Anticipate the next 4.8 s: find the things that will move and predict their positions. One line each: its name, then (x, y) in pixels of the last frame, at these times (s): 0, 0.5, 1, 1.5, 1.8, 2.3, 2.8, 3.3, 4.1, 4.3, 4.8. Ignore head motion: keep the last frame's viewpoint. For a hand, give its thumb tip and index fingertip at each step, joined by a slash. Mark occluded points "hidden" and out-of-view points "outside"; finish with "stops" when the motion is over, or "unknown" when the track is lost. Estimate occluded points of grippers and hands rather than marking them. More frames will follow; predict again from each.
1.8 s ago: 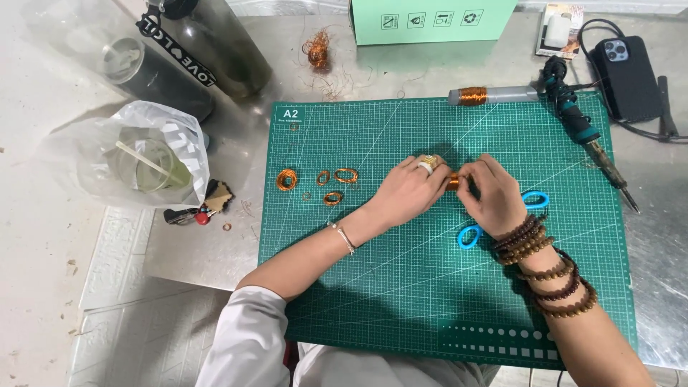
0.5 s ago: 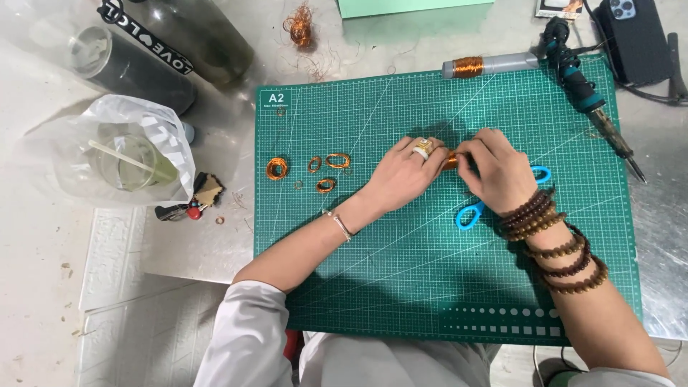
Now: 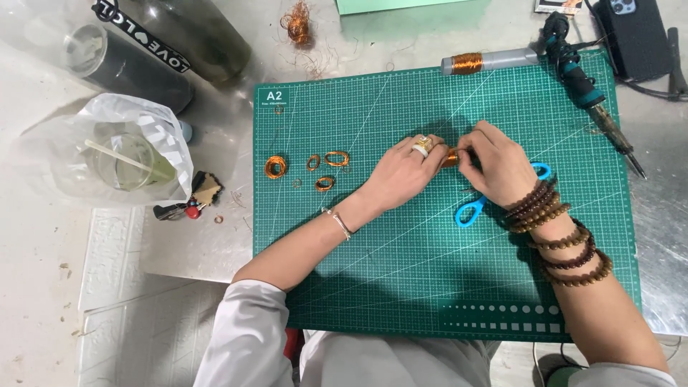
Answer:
left hand: (442, 153)/(442, 151) (445, 157)/(443, 150) (449, 156)/(444, 152) (439, 153)/(442, 152) (437, 154)/(442, 152) (437, 154)/(440, 153) (445, 156)/(442, 153) (440, 176)/(436, 161) (445, 176)/(438, 168) stops
right hand: (461, 150)/(463, 152) (461, 156)/(465, 160) (479, 157)/(483, 154) (460, 156)/(466, 162) (468, 150)/(475, 162) (464, 153)/(468, 162) (468, 157)/(466, 162) (447, 176)/(441, 182) (456, 153)/(451, 155) (467, 156)/(459, 162) (442, 169)/(446, 162)

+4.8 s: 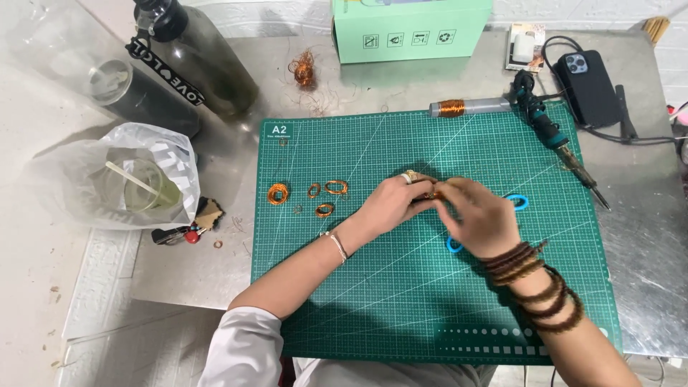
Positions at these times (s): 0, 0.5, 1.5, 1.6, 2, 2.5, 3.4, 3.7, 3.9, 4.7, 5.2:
left hand: (438, 204)/(432, 198) (435, 208)/(434, 193) (434, 206)/(432, 195) (433, 205)/(431, 194) (430, 197)/(431, 193) (422, 200)/(423, 194) (419, 193)/(426, 191) (422, 202)/(420, 195) (419, 208)/(412, 206) (415, 198)/(417, 194) (425, 204)/(420, 201)
right hand: (435, 197)/(438, 191) (439, 193)/(430, 193) (450, 190)/(443, 193) (440, 195)/(434, 196) (435, 201)/(432, 195) stops

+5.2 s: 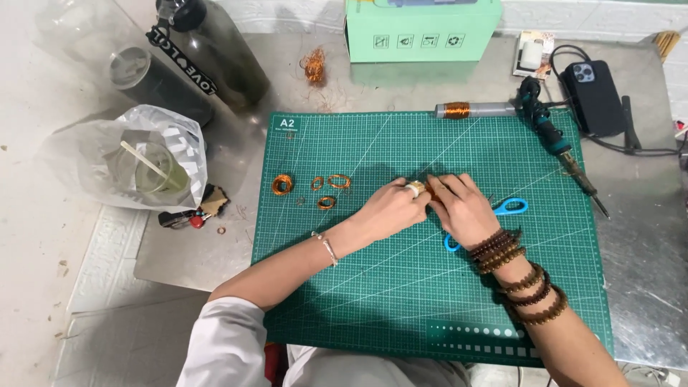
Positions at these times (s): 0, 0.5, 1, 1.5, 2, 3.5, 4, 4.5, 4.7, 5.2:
left hand: (425, 203)/(420, 200) (439, 209)/(436, 202) (390, 198)/(390, 197) (409, 216)/(411, 220) (411, 224)/(417, 228) (411, 231)/(416, 234) (410, 231)/(408, 224) (409, 247)/(414, 231) (408, 247)/(407, 230) (395, 220)/(395, 213)
right hand: (430, 201)/(430, 185) (435, 201)/(434, 184) (426, 205)/(430, 180) (418, 217)/(408, 205) (421, 220)/(416, 222) (421, 221)/(414, 219) (307, 297)/(296, 229) (307, 290)/(285, 252) (317, 283)/(316, 237) (419, 217)/(421, 194)

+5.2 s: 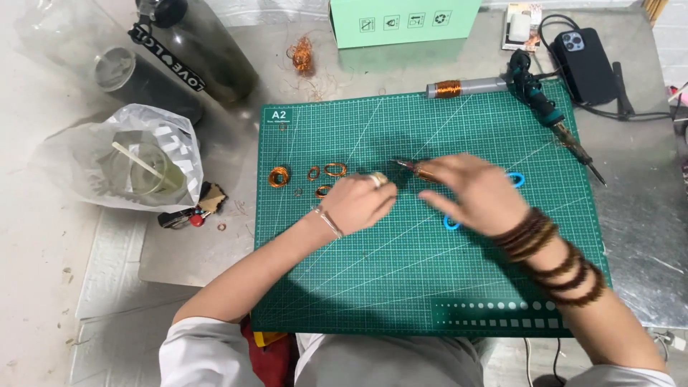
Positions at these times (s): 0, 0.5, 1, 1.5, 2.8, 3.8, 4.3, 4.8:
left hand: (395, 201)/(395, 194) (419, 183)/(428, 158) (412, 177)/(420, 160) (409, 178)/(416, 163) (413, 162)/(416, 159) (401, 149)/(403, 151) (421, 186)/(422, 163) (420, 188)/(419, 167)
right hand: (418, 195)/(419, 172) (475, 106)/(482, 104) (440, 150)/(438, 147) (480, 156)/(473, 159) (513, 157)/(512, 154) (590, 138)/(599, 146) (564, 162)/(569, 147) (448, 174)/(445, 163)

